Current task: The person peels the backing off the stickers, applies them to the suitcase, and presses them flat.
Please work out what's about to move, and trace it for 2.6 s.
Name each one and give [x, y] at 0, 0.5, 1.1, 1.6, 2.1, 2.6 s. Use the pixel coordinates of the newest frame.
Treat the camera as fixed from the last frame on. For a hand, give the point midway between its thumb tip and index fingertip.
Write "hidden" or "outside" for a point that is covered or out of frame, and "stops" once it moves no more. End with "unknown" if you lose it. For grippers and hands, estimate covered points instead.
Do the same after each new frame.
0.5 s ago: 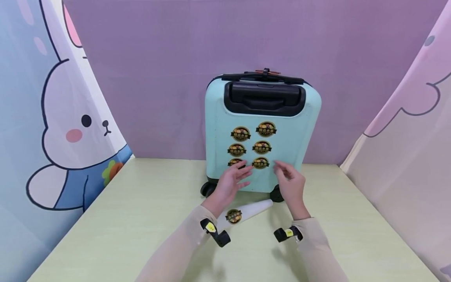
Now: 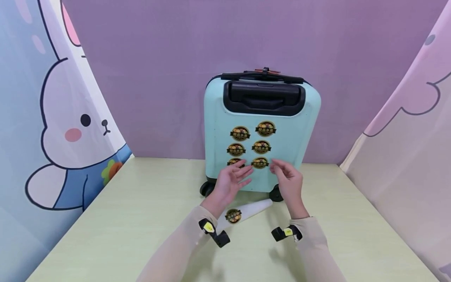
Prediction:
right hand: [272, 163] [269, 162] [261, 155] [255, 155] [254, 159] [263, 157]

